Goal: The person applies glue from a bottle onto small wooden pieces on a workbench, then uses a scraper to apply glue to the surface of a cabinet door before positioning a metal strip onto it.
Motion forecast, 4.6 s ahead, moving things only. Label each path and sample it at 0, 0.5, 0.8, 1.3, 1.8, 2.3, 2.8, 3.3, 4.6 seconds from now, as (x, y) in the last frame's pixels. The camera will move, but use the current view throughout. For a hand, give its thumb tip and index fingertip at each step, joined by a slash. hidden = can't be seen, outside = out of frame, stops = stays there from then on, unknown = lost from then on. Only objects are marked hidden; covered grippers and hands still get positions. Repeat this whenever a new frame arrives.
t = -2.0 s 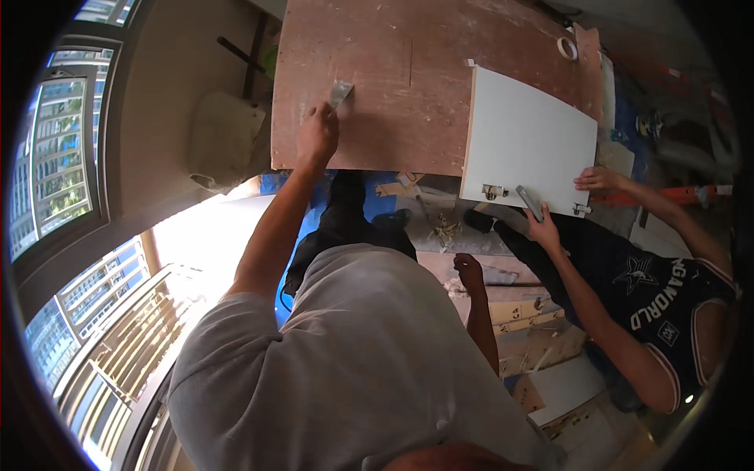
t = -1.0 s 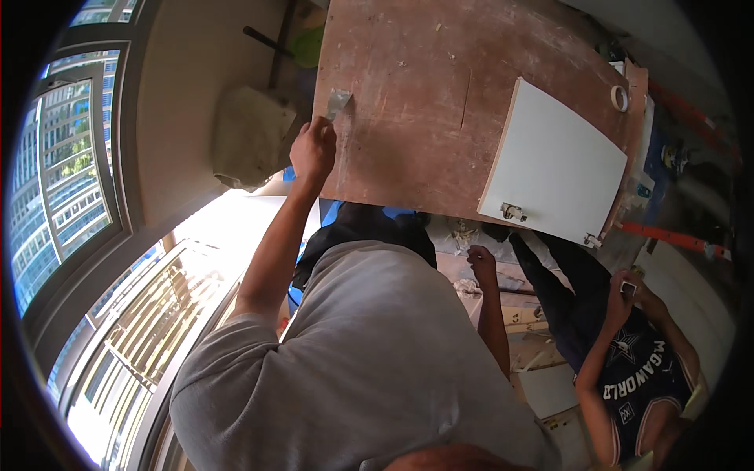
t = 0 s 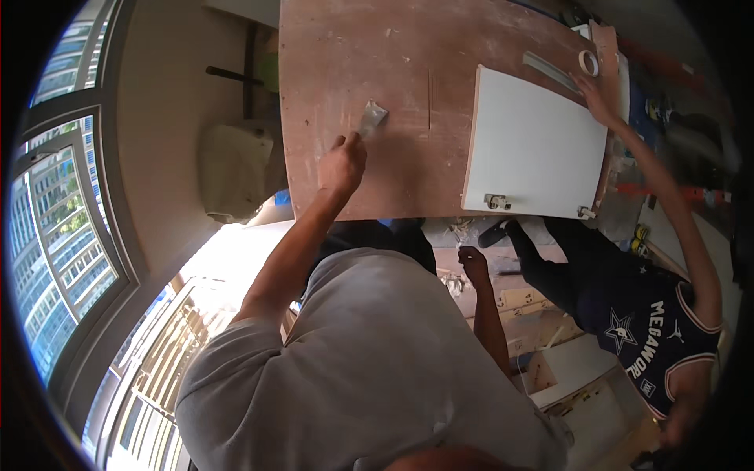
metal scraper: (369, 122) (400, 54) (376, 96) (407, 26) outside (383, 6) (345, 70) (340, 53) (315, 7)
left hand: (353, 113)/(350, 110) (391, 65)/(388, 61) (370, 106)/(367, 103) (400, 29)/(396, 28) (402, 5)/(398, 3) (377, 13)/(374, 13) (336, 86)/(329, 86) (335, 65)/(330, 65) (311, 15)/(305, 17)
right hand: (460, 256)/(458, 252) (456, 266)/(456, 263) (450, 273)/(449, 272) (443, 268)/(442, 264) (437, 279)/(438, 274) (446, 264)/(446, 261) (440, 268)/(439, 262) (447, 255)/(447, 251) (437, 260)/(439, 258)

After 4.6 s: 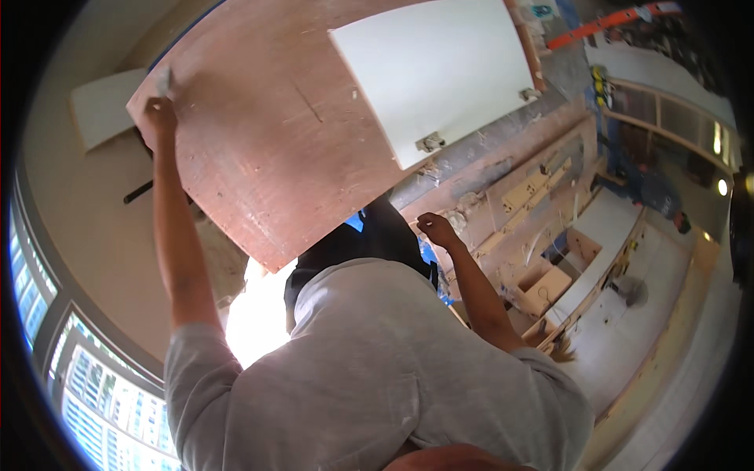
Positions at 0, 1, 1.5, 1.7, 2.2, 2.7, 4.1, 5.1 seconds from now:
metal scraper: (163, 87) (170, 154) (185, 153) (139, 119) (124, 117) (192, 46) (414, 128) (457, 216)
left hand: (164, 96)/(161, 100) (172, 168)/(170, 172) (185, 172)/(183, 165) (144, 132)/(145, 135) (118, 129)/(120, 137) (190, 61)/(186, 66) (399, 151)/(401, 137) (446, 230)/(449, 220)
right hand: (418, 224)/(419, 220) (401, 232)/(400, 233) (410, 228)/(411, 227) (415, 227)/(414, 223) (418, 205)/(417, 201) (414, 230)/(414, 226) (436, 232)/(437, 229) (469, 228)/(466, 226)

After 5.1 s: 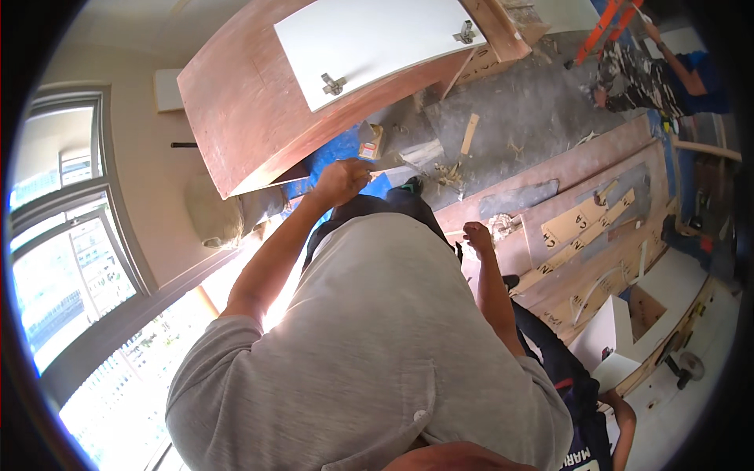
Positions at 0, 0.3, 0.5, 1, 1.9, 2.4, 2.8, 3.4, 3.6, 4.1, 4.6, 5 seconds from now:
metal scraper: (383, 165) (357, 187) (332, 215) (303, 239) (301, 226) (329, 172) (264, 168) (234, 86) (236, 74) (265, 38) (276, 18) (293, 0)
left hand: (368, 179)/(372, 168) (345, 204)/(347, 194) (324, 233)/(325, 223) (301, 252)/(302, 246) (301, 233)/(302, 232) (317, 187)/(317, 180) (260, 189)/(261, 184) (234, 102)/(232, 97) (235, 90)/(234, 84) (260, 52)/(257, 47) (269, 29)/(266, 26) (285, 12)/(281, 10)
right hand: (464, 227)/(463, 225) (450, 233)/(449, 232) (441, 246)/(439, 246) (447, 235)/(449, 235) (455, 209)/(456, 206) (475, 174)/(473, 174) (474, 137)/(470, 136) (484, 69)/(496, 71) (495, 72)/(501, 72) (476, 51)/(474, 54) (476, 57)/(474, 56) (487, 75)/(479, 76)

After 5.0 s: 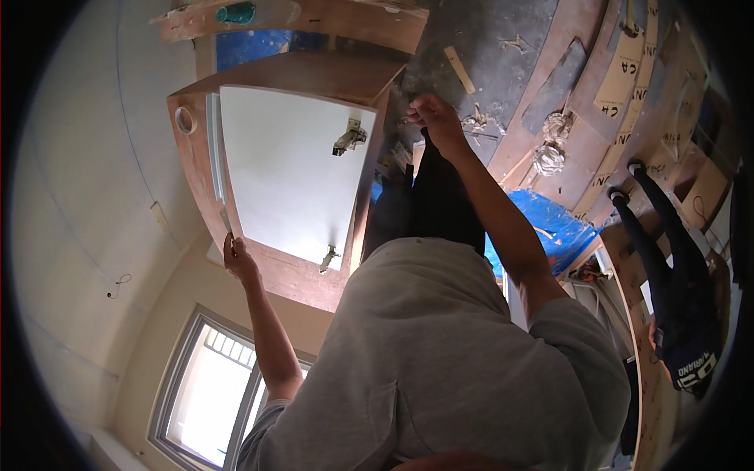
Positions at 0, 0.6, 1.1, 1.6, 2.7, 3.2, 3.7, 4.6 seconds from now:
metal scraper: (226, 223) (246, 245) (241, 244) (198, 186) (216, 200) (218, 207) (229, 243) (222, 196)
left hand: (238, 240)/(232, 235) (256, 255)/(251, 250) (249, 254)/(245, 252) (209, 198)/(208, 192) (218, 209)/(217, 202) (225, 220)/(222, 214) (234, 254)/(231, 250) (230, 214)/(225, 207)
right hand: (414, 103)/(410, 106) (369, 77)/(370, 68) (264, 120)/(250, 86) (259, 127)/(244, 97) (255, 136)/(244, 106) (259, 137)/(248, 107) (259, 131)/(245, 103) unknown

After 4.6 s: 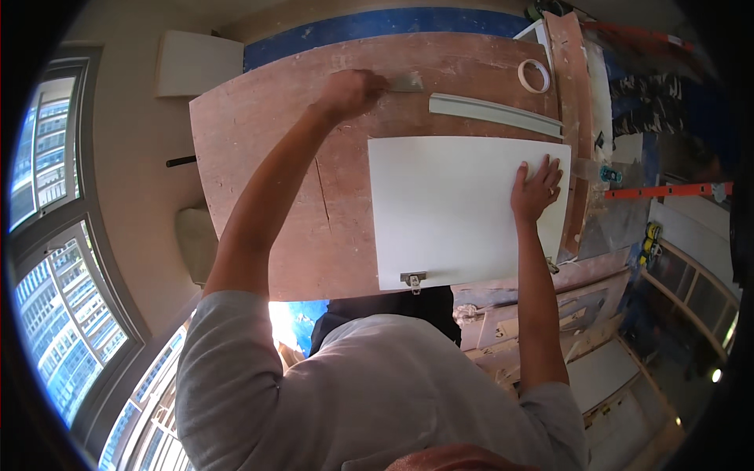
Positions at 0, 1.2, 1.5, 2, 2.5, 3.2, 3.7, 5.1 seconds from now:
metal scraper: (401, 84) (444, 75) (472, 62) (477, 64) (426, 46) (461, 93) (284, 166) (255, 97)
roll of masking tape: (534, 77) (535, 77) (537, 110) (523, 117) (526, 116) (530, 114) (523, 114) (520, 108)
left hand: (366, 94)/(374, 84) (419, 76)/(422, 71) (452, 65)/(454, 61) (458, 65)/(461, 62) (407, 53)/(410, 47) (436, 98)/(442, 93) (263, 175)/(268, 168) (259, 113)/(256, 108)

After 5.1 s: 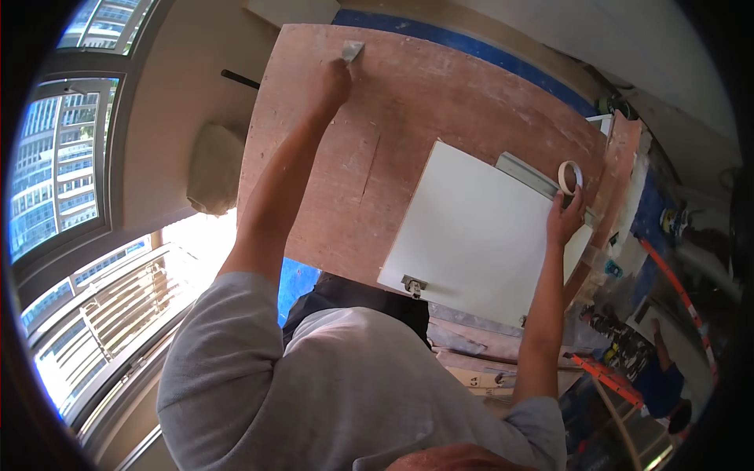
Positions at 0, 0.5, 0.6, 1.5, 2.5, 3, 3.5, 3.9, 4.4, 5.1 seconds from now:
metal scraper: (350, 54) (398, 98) (402, 84) (358, 247) (343, 216) (365, 194) (338, 225) (328, 141) (311, 93) hidden
left hand: (347, 69)/(345, 63) (388, 118)/(386, 108) (391, 101)/(390, 91) (344, 263)/(350, 250) (337, 234)/(338, 220) (356, 211)/(360, 198) (332, 251)/(332, 237) (325, 158)/(323, 151) (312, 105)/(311, 103) (398, 205)/(389, 201)
right hand: (562, 195)/(579, 187) (561, 194)/(579, 187) (561, 194)/(579, 186) (526, 241)/(542, 228) (519, 271)/(529, 258) (517, 271)/(527, 258) (518, 269)/(527, 255) (521, 250)/(528, 235) (508, 283)/(515, 271) (553, 274)/(564, 269)

